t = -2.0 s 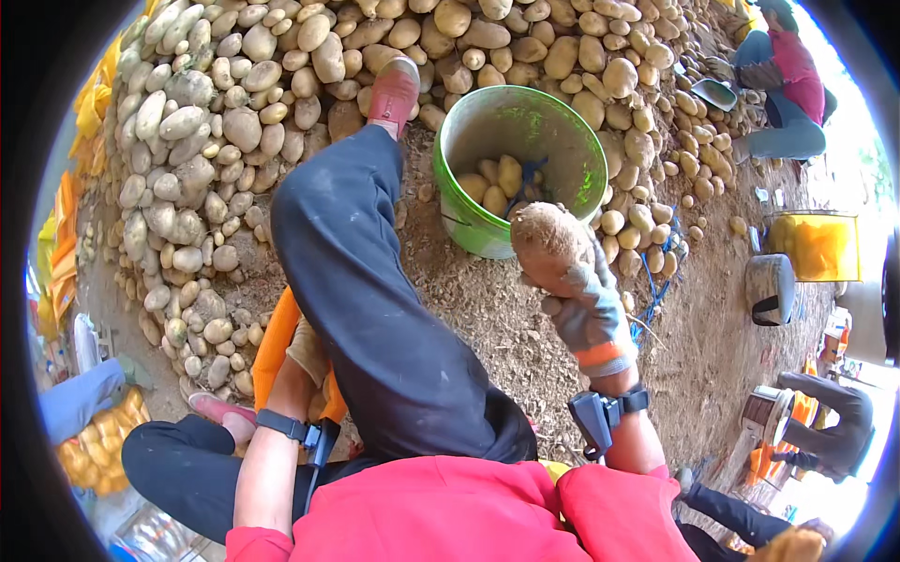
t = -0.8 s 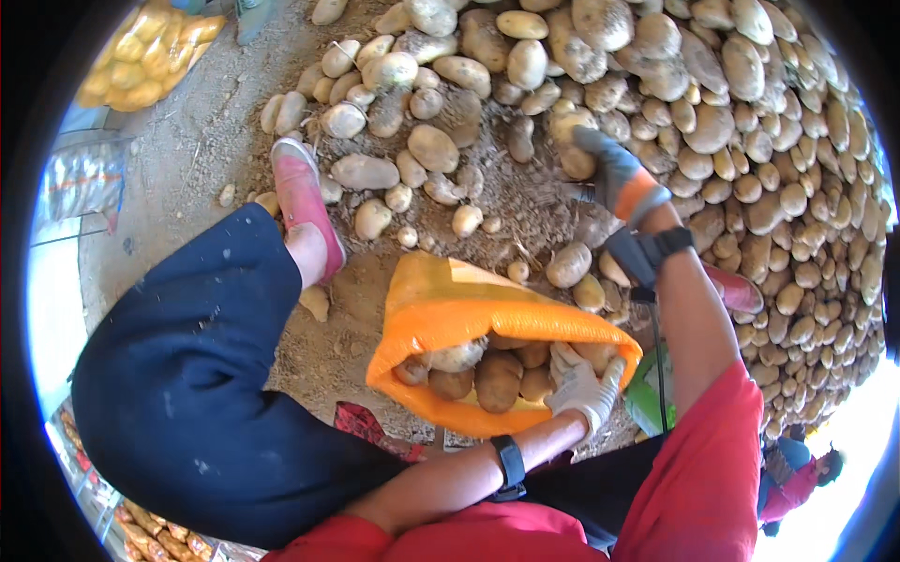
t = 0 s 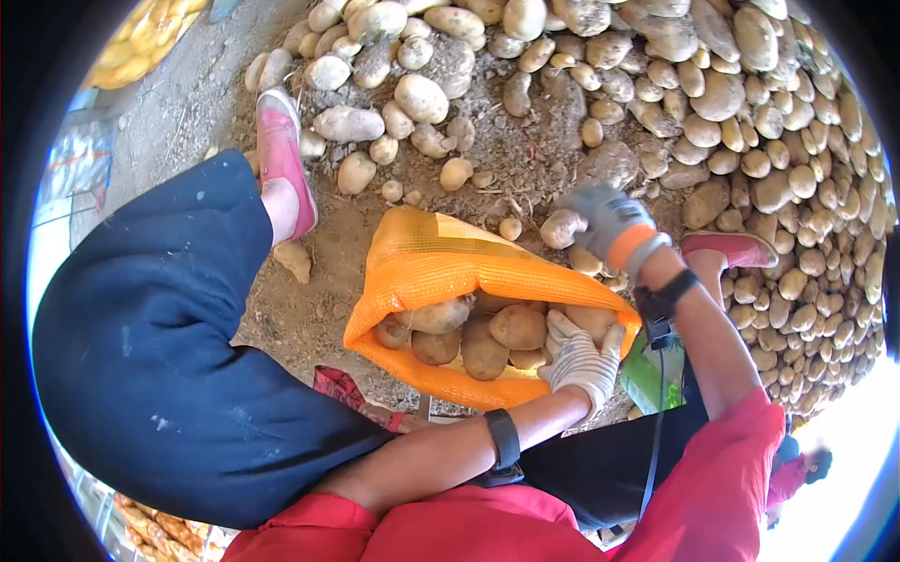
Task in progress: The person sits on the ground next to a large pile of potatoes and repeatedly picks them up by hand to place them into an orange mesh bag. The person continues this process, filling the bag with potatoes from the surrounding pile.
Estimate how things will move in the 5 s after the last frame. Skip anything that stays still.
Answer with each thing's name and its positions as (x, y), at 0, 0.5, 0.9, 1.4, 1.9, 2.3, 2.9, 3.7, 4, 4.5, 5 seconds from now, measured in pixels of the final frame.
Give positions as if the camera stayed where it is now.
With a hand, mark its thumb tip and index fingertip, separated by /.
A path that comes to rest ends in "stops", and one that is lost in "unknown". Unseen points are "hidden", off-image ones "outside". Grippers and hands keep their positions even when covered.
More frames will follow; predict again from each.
orange mesh bag: (478, 309) (454, 303) (466, 305) (471, 307) (500, 324) (489, 302) (493, 310) (493, 305) (500, 313) (500, 319) (504, 293)
oval brown potato: (562, 228) (580, 279) (481, 328) stops
smooth pale potato: (420, 98) (420, 98) (420, 98) (420, 98) (420, 98) (420, 98) (420, 98) (420, 98) (487, 131) (524, 331) hidden
left hand: (619, 327)/(546, 313) (622, 330)/(564, 309) (624, 367)/(580, 341) (603, 324)/(563, 296) (492, 268)/(520, 189) (495, 217)/(552, 202) (515, 260)/(533, 243) (534, 274)/(542, 258) (534, 272)/(543, 257) (533, 237)/(568, 222) (569, 242)/(592, 226)
right hand: (576, 234)/(562, 206) (561, 318)/(562, 246) (501, 339)/(495, 296) (599, 316)/(621, 271) (606, 309)/(616, 278) (576, 306)/(592, 261) (582, 328)/(596, 278) (438, 89)/(455, 74) (488, 150)/(504, 108) (513, 330)/(559, 281) (557, 270)/(565, 251)

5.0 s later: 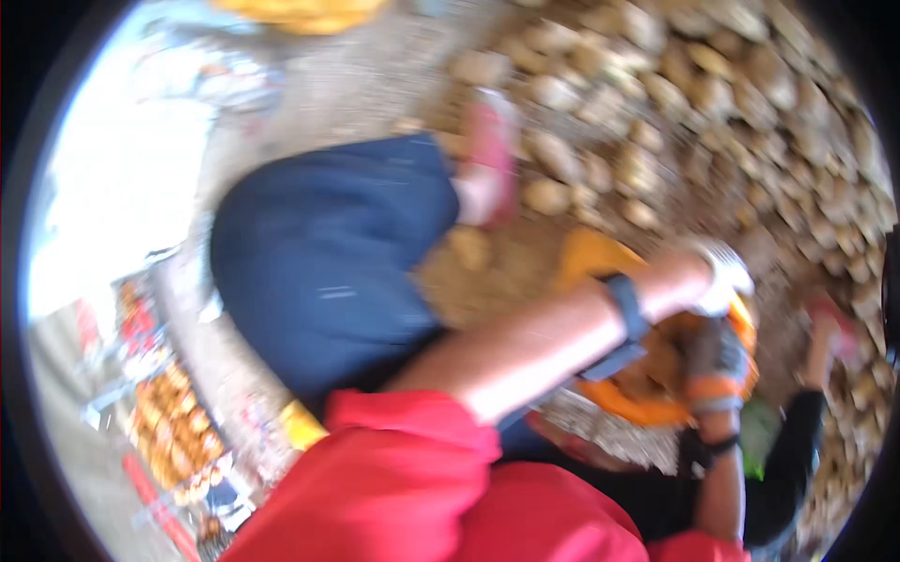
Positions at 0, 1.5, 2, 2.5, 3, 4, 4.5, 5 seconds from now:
large rough potato: (734, 13) (734, 13) (734, 13) (734, 13) (734, 13) (734, 13) (798, 185) (729, 362)
left hand: (718, 306)/(735, 299) (646, 284)/(660, 254) (660, 259)/(703, 244) (672, 258)/(716, 249) (671, 270)/(714, 257) (667, 294)/(703, 284) (666, 280)/(707, 273) (666, 276)/(706, 259)
right hand: (694, 332)/(704, 318) (691, 328)/(697, 312) (693, 326)/(699, 310) (614, 294)/(645, 266) (661, 359)/(707, 319) (758, 105)/(772, 67) (836, 216)/(807, 190) (761, 365)/(732, 346)

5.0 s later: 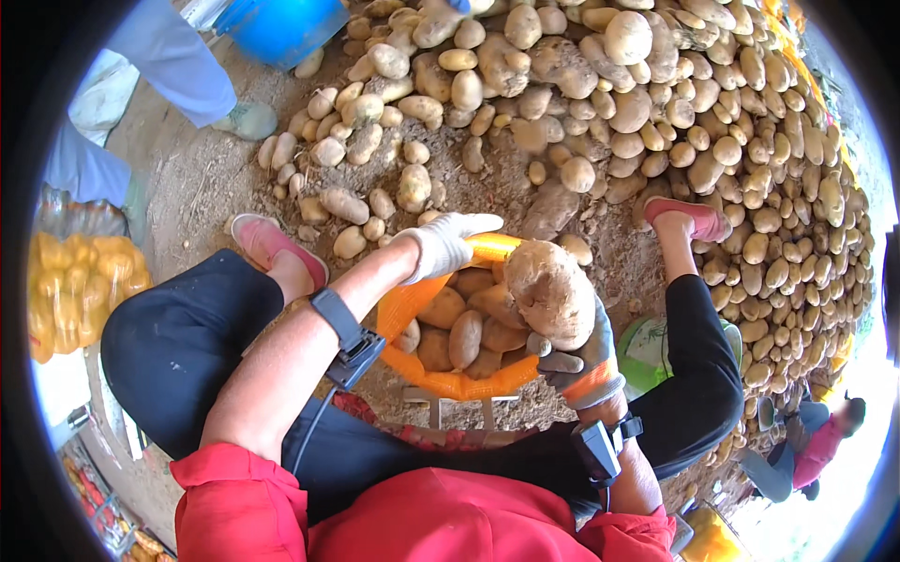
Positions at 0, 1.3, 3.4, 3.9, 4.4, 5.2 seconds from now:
orange mesh bag: (464, 316) (475, 316) (483, 305) (488, 309) (469, 309) (478, 308)
large rough potato: (550, 292) (553, 100) stops
long pale potato: hidden (624, 240) (624, 240) (623, 251) (518, 294) hidden
left hand: (459, 256)/(495, 224) (459, 248)/(500, 218) (411, 283)/(423, 241) (405, 267)/(428, 226) (406, 253)/(439, 212) (420, 254)/(454, 216)
right hand: (583, 278)/(539, 278) (467, 272)/(490, 251) (627, 199)/(624, 192) (604, 257)/(619, 235) (534, 305)/(552, 256) (430, 275)/(435, 258)

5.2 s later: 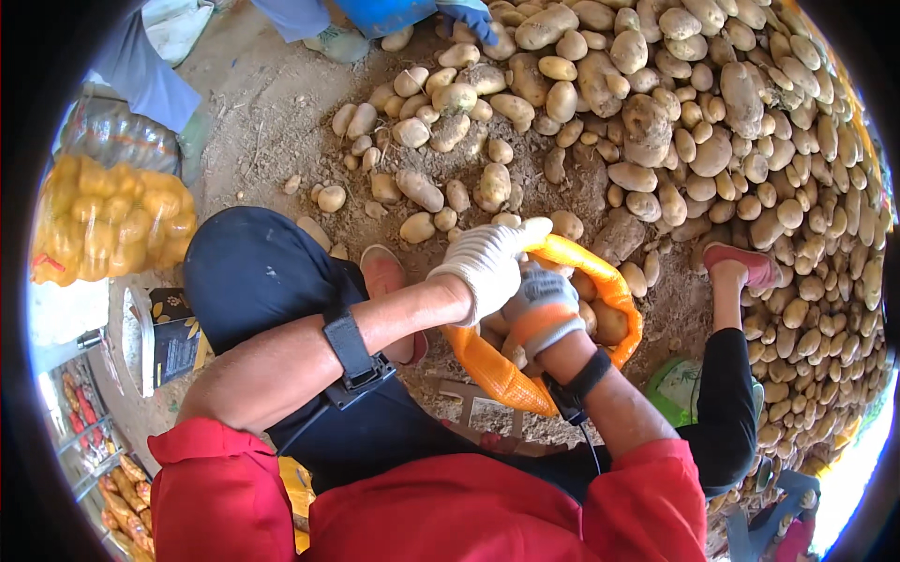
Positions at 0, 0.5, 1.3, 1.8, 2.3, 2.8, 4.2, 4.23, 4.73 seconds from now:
orange mesh bag: (546, 323) (547, 322) (514, 296) (527, 302) (537, 321) (540, 320) (544, 322) (543, 323) (536, 316)
large rough potato: (645, 128) (645, 128) (645, 128) (645, 128) (645, 128) (645, 128) (591, 209) (595, 211) (743, 309)
oblong tan potato: (633, 177) (633, 177) (633, 177) (633, 177) (633, 177) (644, 200) hidden hidden hidden
left hand: (500, 259)/(540, 228) (491, 253)/(529, 218) (438, 252)/(454, 238) (469, 246)/(482, 217) (454, 280)/(485, 235) (458, 277)/(491, 232) (469, 286)/(504, 243) (469, 287)/(504, 244) (470, 259)/(504, 222)
right hand: (503, 279)/(509, 263) (498, 262)/(494, 243) (482, 242)/(482, 233) (503, 253)/(498, 236) (603, 230)/(604, 217) (655, 213)/(658, 194) (587, 236)/(615, 184) (587, 237)/(619, 188) (742, 359)/(759, 288)

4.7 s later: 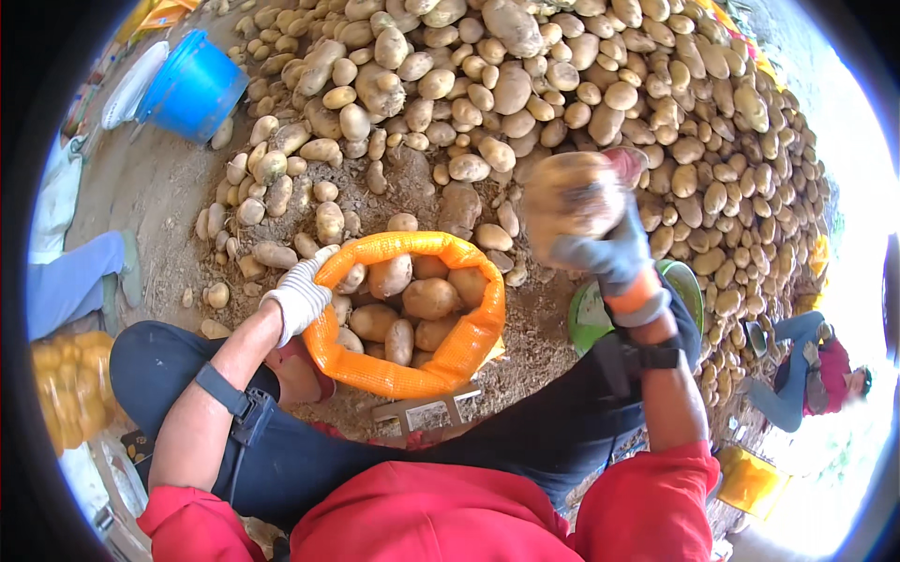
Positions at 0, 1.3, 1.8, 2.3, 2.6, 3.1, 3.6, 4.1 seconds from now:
orange mesh bag: (404, 315) (414, 315) (420, 312) (418, 317) (406, 322) (385, 322) (397, 316) (428, 318)
large rough potato: (572, 201) (430, 305) stops
left hand: (323, 293)/(340, 250) (366, 288)/(362, 253) (374, 281)/(366, 235) (367, 288)/(363, 235) (357, 301)/(358, 243) (368, 295)/(358, 269) (392, 298)/(388, 266) (398, 274)/(399, 246)
right hand: (574, 242)/(572, 173) (618, 221)/(626, 184) (573, 253)/(570, 224) (559, 267)/(557, 242) (549, 271)/(549, 249) (361, 226)/(351, 192) (283, 177)/(282, 151) (205, 362)/(225, 329)

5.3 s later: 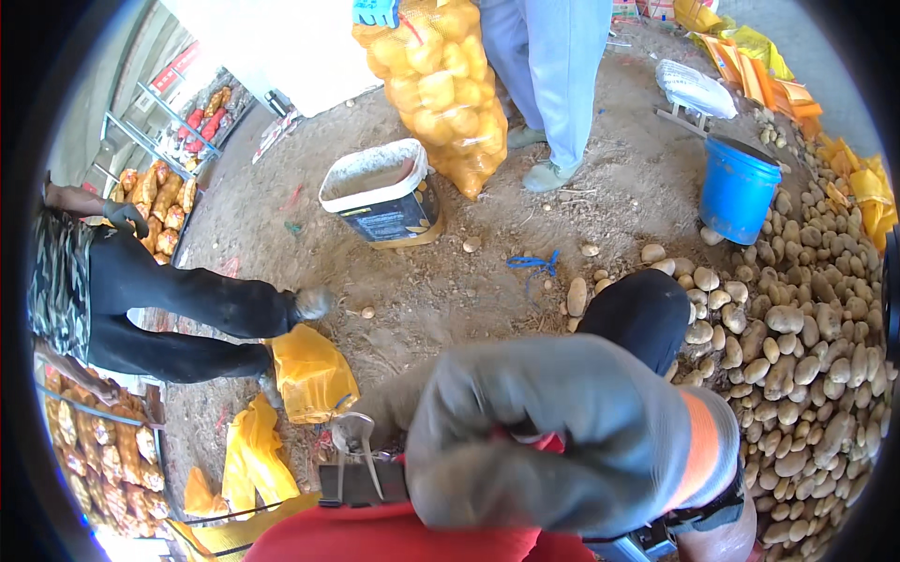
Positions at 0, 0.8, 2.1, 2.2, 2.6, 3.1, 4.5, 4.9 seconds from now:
orange mesh bag: hidden hidden (635, 490) (626, 496) (633, 483) (697, 460) (663, 468) (667, 467)
black binder clip: (360, 475) (418, 549) (662, 385) (647, 403) (628, 413) (600, 447) (578, 376) (578, 376)
left hand: (673, 456)/(688, 447) (670, 451)/(684, 442) (664, 433)/(677, 423) (667, 436)/(679, 427) (680, 472)/(693, 462) (684, 485)/(698, 476) (661, 444)/(679, 432) (664, 433)/(687, 429)
right hand: (441, 507)/(446, 490) (439, 533)/(378, 459) (689, 402)/(684, 355) (672, 423)/(663, 379) (655, 425)/(642, 402) (627, 461)/(612, 428) (721, 368)/(727, 355) (699, 350)/(708, 345)

